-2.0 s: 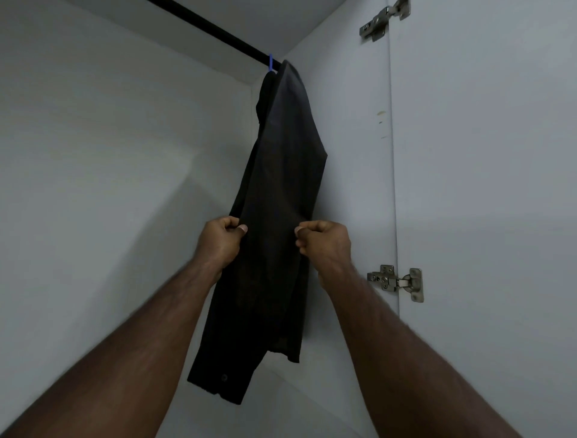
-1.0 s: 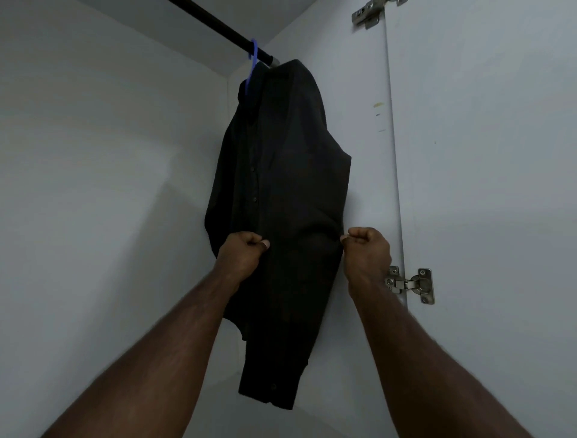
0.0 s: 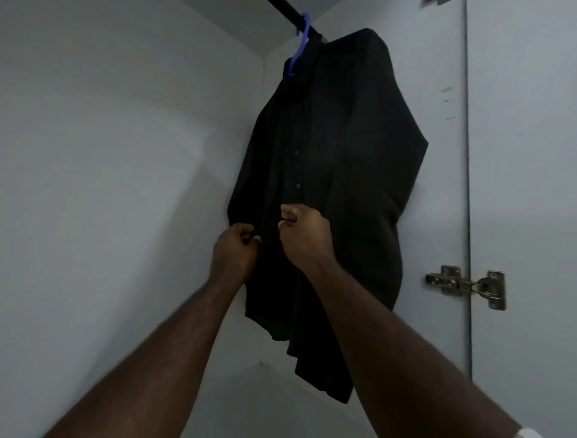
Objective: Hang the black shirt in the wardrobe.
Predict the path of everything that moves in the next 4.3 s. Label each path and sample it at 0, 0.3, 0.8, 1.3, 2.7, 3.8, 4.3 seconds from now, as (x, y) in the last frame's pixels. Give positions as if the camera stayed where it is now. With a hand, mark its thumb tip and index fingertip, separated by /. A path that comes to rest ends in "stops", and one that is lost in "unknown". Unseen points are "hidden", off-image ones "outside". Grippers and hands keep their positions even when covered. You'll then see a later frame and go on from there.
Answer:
black shirt: (329, 199) (328, 198) (340, 202) (343, 203) (332, 202) (329, 199) (326, 204)
left hand: (257, 236)/(251, 227) (228, 243)/(217, 233) (236, 232)/(223, 221) (244, 231)/(238, 225) (208, 216)/(208, 216) (206, 215)/(213, 201) (208, 228)/(215, 238)
right hand: (286, 221)/(285, 204) (251, 237)/(252, 227) (245, 229)/(248, 219) (254, 225)/(256, 217) (268, 221)/(272, 213) (211, 207)/(217, 201) (258, 205)/(258, 194)

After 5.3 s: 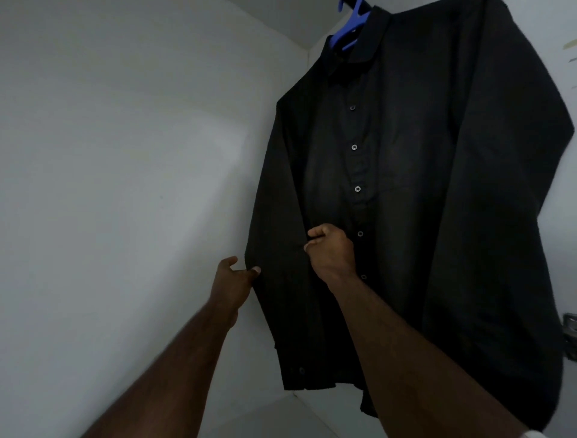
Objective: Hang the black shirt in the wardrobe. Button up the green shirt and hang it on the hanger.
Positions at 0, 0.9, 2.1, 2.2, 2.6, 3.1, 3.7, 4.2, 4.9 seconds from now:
black shirt: (406, 203) (386, 201) (377, 193) (377, 193) (377, 193) (377, 193) (377, 193) hidden hidden
left hand: (260, 269)/(235, 258) (258, 276)/(230, 247) (294, 313)/(259, 259) (314, 325)/(273, 266) (489, 418)/(423, 314) unknown
right hand: (309, 246)/(308, 236) (287, 257)/(294, 235) (289, 315)/(314, 248) (307, 330)/(329, 254) (511, 428)/(511, 293) unknown

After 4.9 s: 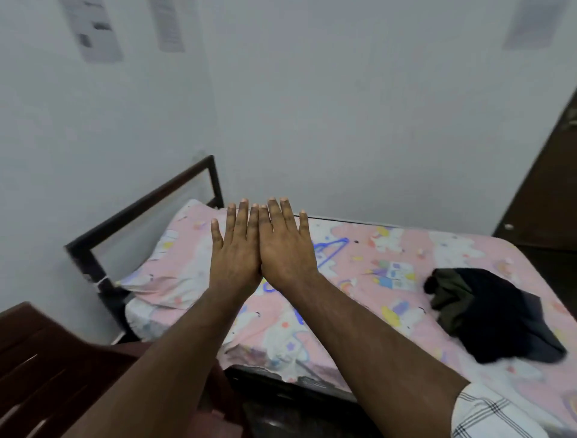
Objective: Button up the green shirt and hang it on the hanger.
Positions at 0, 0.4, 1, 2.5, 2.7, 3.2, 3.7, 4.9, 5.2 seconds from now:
green shirt: (453, 296) (453, 296) (453, 296) (453, 296) (453, 296) (449, 284) (453, 287) (449, 236) (465, 213)
left hand: (256, 247)/(250, 211) (326, 258)/(321, 232) (338, 265)/(332, 249) (341, 269)/(339, 252) (365, 273)/(360, 255) (445, 280)/(442, 289) (452, 273)/(458, 272) (431, 208)/(434, 214) (439, 211)/(446, 209)
right hand: (267, 236)/(264, 202) (334, 249)/(338, 223) (339, 263)/(348, 247) (357, 269)/(362, 262) (375, 275)/(381, 267) (451, 280)/(450, 280) (466, 272)/(466, 282) (489, 211)/(490, 204) (492, 171)/(496, 164)

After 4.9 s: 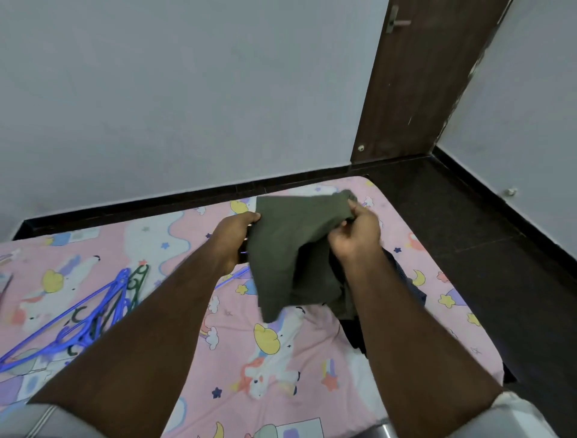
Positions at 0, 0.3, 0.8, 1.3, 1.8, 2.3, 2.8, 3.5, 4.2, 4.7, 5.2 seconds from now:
green shirt: (298, 248) (308, 217) (283, 220) (294, 231) (321, 191) (316, 163) (302, 126) (163, 242) (179, 315) (175, 330) (174, 331)
left hand: (259, 217)/(266, 225) (270, 226)/(279, 219) (258, 175)/(268, 175) (244, 178)/(252, 199) (277, 200)/(295, 221) (285, 176)/(292, 164) (205, 86)/(260, 82) (112, 157)/(124, 171) (82, 283)/(105, 264) (110, 263)/(121, 252) (132, 248)/(128, 241)
right hand: (339, 202)/(339, 191) (328, 143)/(332, 132) (328, 196)/(328, 183) (321, 158)/(318, 180) (362, 121)/(355, 120) (348, 136)/(333, 131) (297, 208)/(291, 212) (221, 173)/(249, 145) (201, 214)/(203, 202) (212, 222)/(213, 211) (196, 223)/(202, 226)

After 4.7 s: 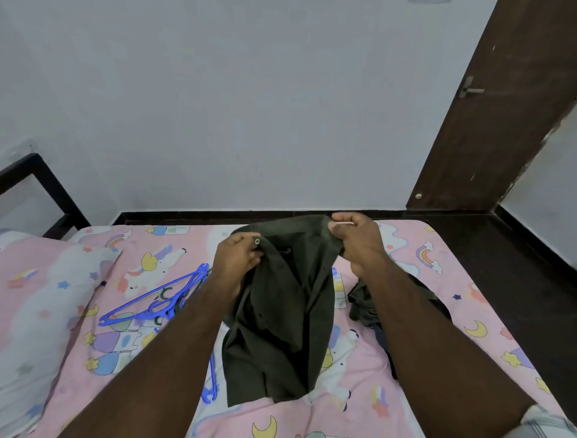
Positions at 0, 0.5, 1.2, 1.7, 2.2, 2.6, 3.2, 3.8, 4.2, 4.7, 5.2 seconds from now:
green shirt: (281, 307) (282, 306) (277, 308) (277, 314) (279, 315) (285, 329) (287, 339) (294, 336) (291, 331) (293, 323) (293, 324)
left hand: (254, 243)/(262, 237) (273, 235)/(272, 229) (285, 238)/(287, 231) (287, 245)/(290, 239) (288, 248)/(291, 243) (292, 274)/(296, 270) (299, 312)/(302, 306) (299, 303)/(301, 296) (299, 281)/(295, 276) (300, 294)/(295, 289) (293, 290)/(289, 285)
right hand: (330, 227)/(332, 219) (320, 225)/(321, 229) (293, 240)/(294, 238) (295, 249)/(296, 244) (301, 251)/(295, 246) (300, 271)/(297, 275) (304, 310)/(301, 312) (308, 302)/(304, 303) (292, 301)/(302, 301) (306, 287)/(304, 276) (302, 297)/(305, 296)

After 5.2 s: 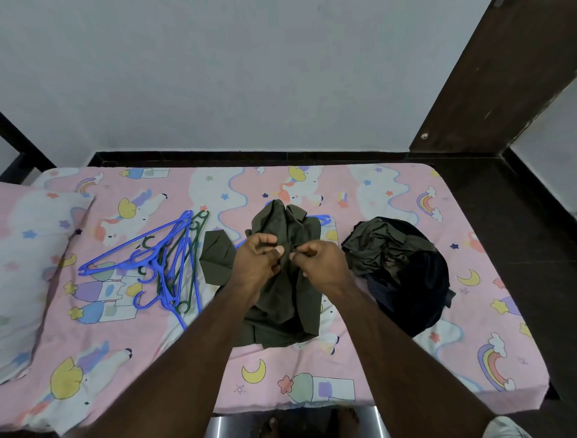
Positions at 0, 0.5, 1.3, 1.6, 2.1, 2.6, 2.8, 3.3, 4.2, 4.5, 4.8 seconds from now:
green shirt: (279, 284) (281, 287) (281, 292) (281, 291) (280, 293) (280, 294) (281, 294) (280, 293) (279, 290) (274, 267) (276, 290)
left hand: (281, 247)/(276, 241) (277, 253)/(282, 245) (275, 259)/(273, 250) (271, 259)/(272, 247) (286, 258)/(282, 251) (283, 261)/(284, 254) (282, 258)/(281, 251) (278, 255)/(280, 248) (279, 242)/(272, 236) (274, 200)/(271, 196) (278, 274)/(281, 277)
right hand: (290, 254)/(294, 254) (290, 248)/(301, 258) (306, 250)/(300, 241) (304, 254)/(299, 240) (295, 255)/(298, 252) (291, 256)/(296, 250) (289, 258)/(292, 252) (286, 254)/(287, 250) (294, 242)/(297, 241) (290, 247)/(291, 248) (292, 267)/(290, 272)

